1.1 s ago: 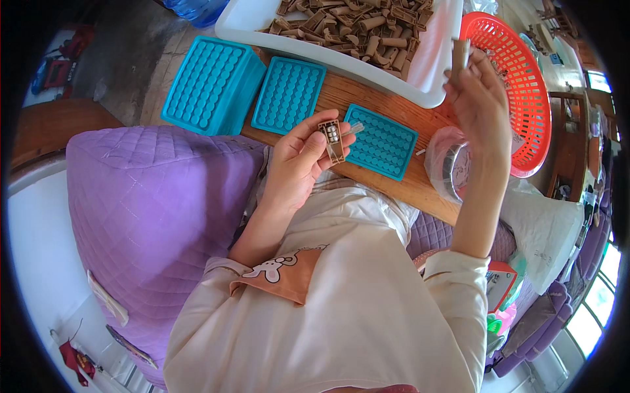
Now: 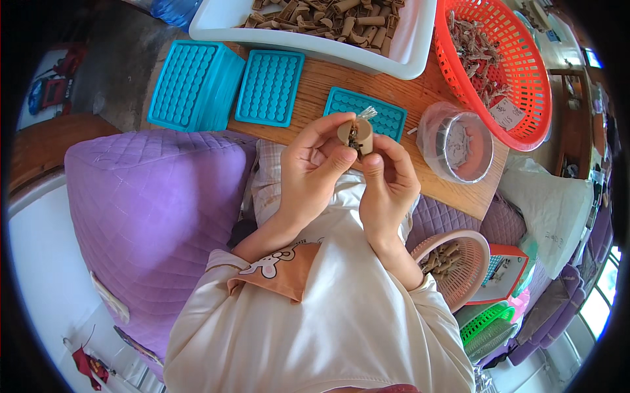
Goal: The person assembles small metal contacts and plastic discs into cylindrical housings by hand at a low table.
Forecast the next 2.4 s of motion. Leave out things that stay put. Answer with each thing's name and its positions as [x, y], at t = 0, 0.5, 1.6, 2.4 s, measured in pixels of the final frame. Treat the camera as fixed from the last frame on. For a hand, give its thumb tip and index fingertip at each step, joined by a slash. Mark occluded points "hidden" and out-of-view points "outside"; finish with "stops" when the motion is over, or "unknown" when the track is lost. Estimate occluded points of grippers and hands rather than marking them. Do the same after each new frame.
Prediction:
brown housing half with button cells: [348, 136] [366, 143] [342, 131] [385, 153]
brown half-cylinder housing cover: hidden [367, 152] [345, 135] [390, 156]
bunch of small shiny metal contacts: [367, 114] [350, 121] [370, 140] [397, 189]
left hand: [354, 152]/[349, 114] [382, 161]/[372, 124] [332, 120]/[355, 113] [371, 132]/[393, 136]

